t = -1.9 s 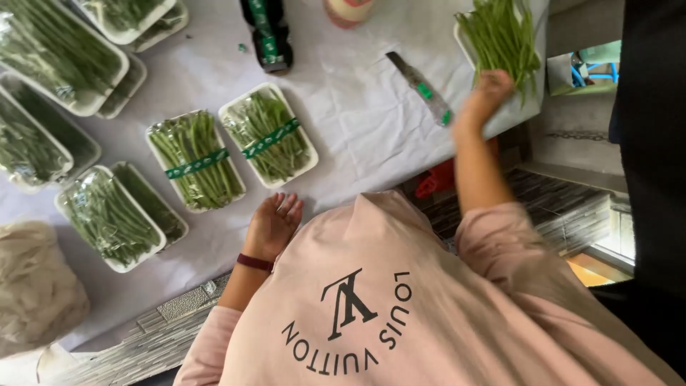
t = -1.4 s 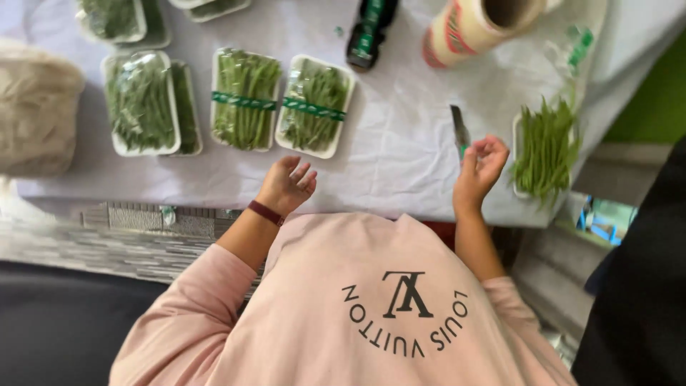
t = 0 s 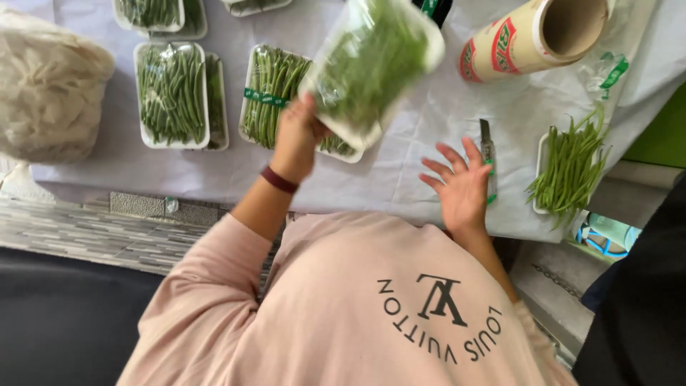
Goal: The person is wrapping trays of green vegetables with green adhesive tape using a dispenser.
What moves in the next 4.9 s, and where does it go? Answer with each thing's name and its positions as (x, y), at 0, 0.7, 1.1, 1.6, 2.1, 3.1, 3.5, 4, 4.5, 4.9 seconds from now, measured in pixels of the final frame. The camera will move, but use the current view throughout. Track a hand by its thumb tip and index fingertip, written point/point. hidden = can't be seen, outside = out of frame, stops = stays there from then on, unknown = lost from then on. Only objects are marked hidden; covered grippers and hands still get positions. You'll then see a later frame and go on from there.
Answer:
taped tray of green beans: (339, 145) (349, 113) (333, 104) (261, 101) (256, 104) stops
small wrapped tray of green beans: (371, 66) (437, 174) (432, 171) (376, 151) stops
black tape dispenser: (434, 11) (434, 11) (434, 11) (434, 11) (410, 42) (380, 34) (387, 46) stops
strip of green printed tape: hidden hidden hidden hidden (406, 56) (397, 132) (391, 143) (391, 146) (389, 144) (390, 151)
left hand: (310, 94)/(322, 99) (315, 145)/(331, 145) (291, 143)/(304, 133) (221, 144)/(233, 138) (393, 86)/(392, 65) (379, 88)/(370, 79) (365, 95)/(359, 75) (386, 86)/(381, 95) (381, 82)/(378, 92) (380, 95)/(378, 98)
right hand: (491, 165)/(464, 139) (499, 168)/(466, 155) (491, 165)/(459, 156) (429, 147)/(422, 148) (406, 71)/(405, 69) (408, 192)/(408, 205) (397, 202)/(396, 213) (397, 200)/(396, 208) (397, 196)/(397, 208) (401, 207)/(400, 217)

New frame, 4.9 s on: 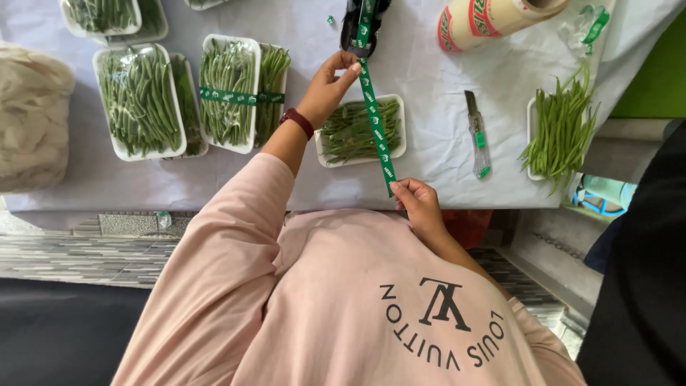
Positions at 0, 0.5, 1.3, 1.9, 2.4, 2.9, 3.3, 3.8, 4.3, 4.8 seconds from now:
small wrapped tray of green beans: (360, 131) (360, 131) (360, 131) (365, 132) (366, 147) (394, 166) (420, 162) (401, 173) (405, 207) (391, 231)
strip of green printed tape: (376, 127) (363, 124) (361, 123) (359, 126) (354, 149) (372, 176) (398, 179) (392, 168) (398, 206) (380, 235)
left hand: (358, 66)/(357, 70) (370, 107)/(354, 69) (366, 105)/(354, 72) (362, 93)/(352, 72) (352, 108)/(344, 93) (385, 124)/(376, 109) (391, 120)/(381, 110) (376, 129)/(372, 118) (385, 174)/(392, 188) (374, 223)/(374, 220)
right hand: (394, 184)/(395, 195) (371, 173)/(376, 189) (367, 166)/(367, 181) (364, 164)/(366, 175) (377, 175)/(379, 178) (399, 186)/(412, 176) (483, 153)/(443, 129) (467, 143)/(433, 143) (504, 200)/(434, 184) (471, 239)/(410, 216)

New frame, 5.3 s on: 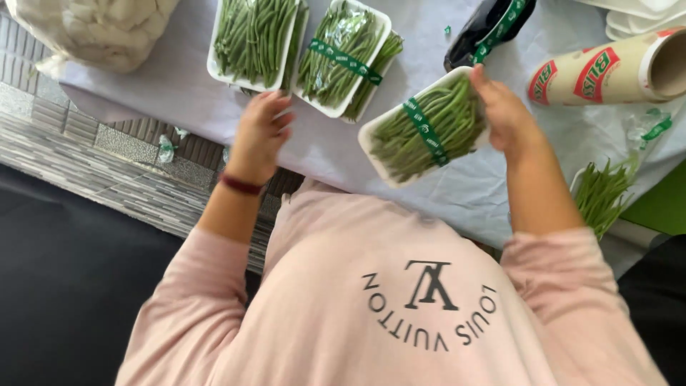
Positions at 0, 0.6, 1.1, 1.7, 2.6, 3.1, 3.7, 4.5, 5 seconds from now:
small wrapped tray of green beans: (426, 127) (397, 109) stops
wrapped tray of green beans: (254, 39) (251, 33) (283, 63) (447, 173) (439, 172) stops
black tape dispenser: (490, 29) (490, 29) (490, 29) (490, 29) (504, 32) (495, 56) stops
strip of green printed tape: (426, 131) (394, 117) stops
strip of green printed tape: hidden hidden hidden hidden (506, 89) (473, 137) (472, 148) (470, 164) (465, 163)
left hand: (286, 131)/(283, 95) (217, 64)/(236, 67) (228, 96)/(251, 79) (457, 74)/(466, 44) (475, 77)/(483, 69) (472, 76)/(472, 68) (482, 90)/(475, 95) (482, 152)/(483, 116) (477, 147)/(469, 119)
right hand: (478, 63)/(453, 83) (426, 67)/(426, 60) (463, 106)/(440, 95) (503, 159)/(496, 159) (494, 135)/(492, 149) (459, 198)/(457, 208) (462, 203)/(461, 210) (451, 207)/(456, 231) (454, 201)/(450, 218)

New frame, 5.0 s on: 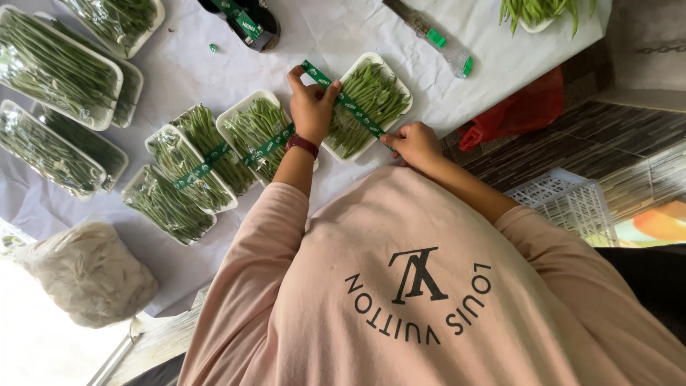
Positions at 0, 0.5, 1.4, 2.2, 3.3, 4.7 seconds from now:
wrapped tray of green beans: (364, 106) (360, 108) (397, 122) (406, 142) (392, 221) (250, 148)
strip of green printed tape: (348, 103) (351, 112) (375, 146) (404, 136) (387, 226) (253, 154)
left hand: (338, 82)/(306, 71) (332, 83)/(313, 72) (353, 93)/(336, 73) (283, 134)/(360, 130) (312, 265)/(321, 242) (164, 275)/(176, 256)
right hand: (380, 137)/(394, 151) (385, 137)/(388, 146) (429, 86)/(418, 81) (504, 94)/(421, 108) (382, 305)/(340, 265) (190, 144)/(188, 137)

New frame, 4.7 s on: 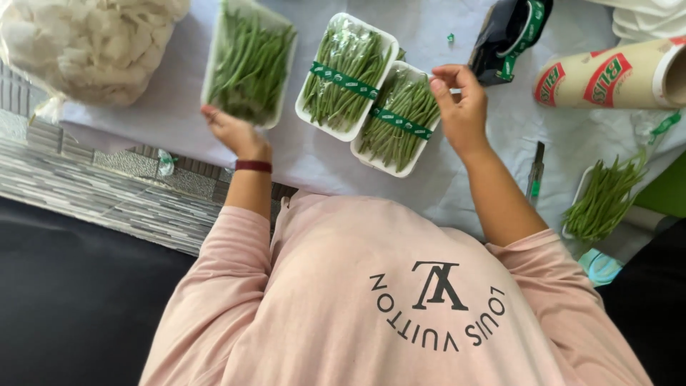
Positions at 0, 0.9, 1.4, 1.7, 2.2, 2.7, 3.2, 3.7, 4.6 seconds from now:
wrapped tray of green beans: (249, 62) (480, 177) stops
black tape dispenser: (511, 39) (511, 39) (523, 67) (526, 67) (514, 78) (515, 87) stops
strip of green printed tape: hidden hidden (522, 87) (530, 81) (524, 152) (513, 168) (516, 175) (490, 168) (483, 165)
left hand: (201, 111)/(209, 104) (495, 102)/(490, 71) (505, 107)/(508, 98) (507, 105)/(508, 100) (510, 103)/(508, 95) (537, 116)/(519, 127) (513, 116)/(504, 120) (503, 156)/(500, 120) (495, 151)/(481, 124)
right hand: (435, 80)/(435, 74) (524, 180)/(516, 176) (530, 104)/(528, 93) (526, 85)/(521, 95) (521, 217)/(512, 221) (497, 223)/(489, 229) (523, 230)/(517, 239) (480, 217)/(472, 229) (473, 202)/(468, 216)

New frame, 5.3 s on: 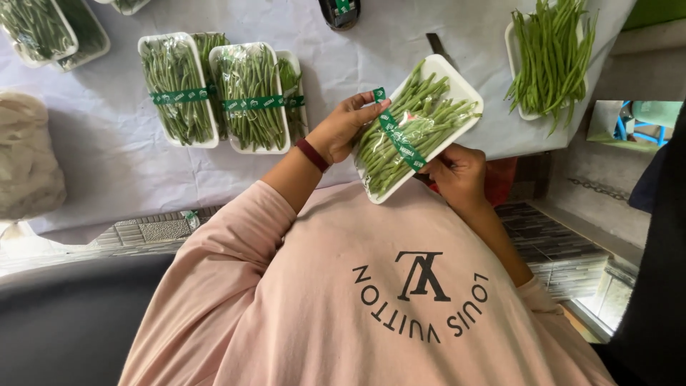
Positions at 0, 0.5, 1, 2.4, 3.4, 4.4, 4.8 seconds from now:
wrapped tray of green beans: (416, 129) (434, 136) (412, 150) (225, 159) (85, 155) (111, 160) (111, 160)
large wrapped tray of long beans: hidden hidden hidden hidden outside (358, 118) (358, 118)
black tape dispenser: (340, 13) (340, 13) (340, 13) (340, 13) (340, 13) outside outside
strip of green printed tape: (398, 137) (409, 149) (404, 142) (218, 183) (88, 158) (110, 164) (110, 164)
strip of green printed tape: hidden hidden hidden hidden hidden outside (370, 56)
left hand: (391, 102)/(386, 97) (397, 106)/(384, 81) (346, 67)/(390, 101) (180, 164)/(193, 141) (88, 162)/(78, 152) (350, 35)/(344, 23) (348, 26)/(345, 18)
right hand: (417, 153)/(422, 167) (514, 113)/(458, 98) (504, 114)/(451, 108) (189, 102)/(208, 117) outside (351, 8)/(353, 14) (393, 120)/(395, 131)

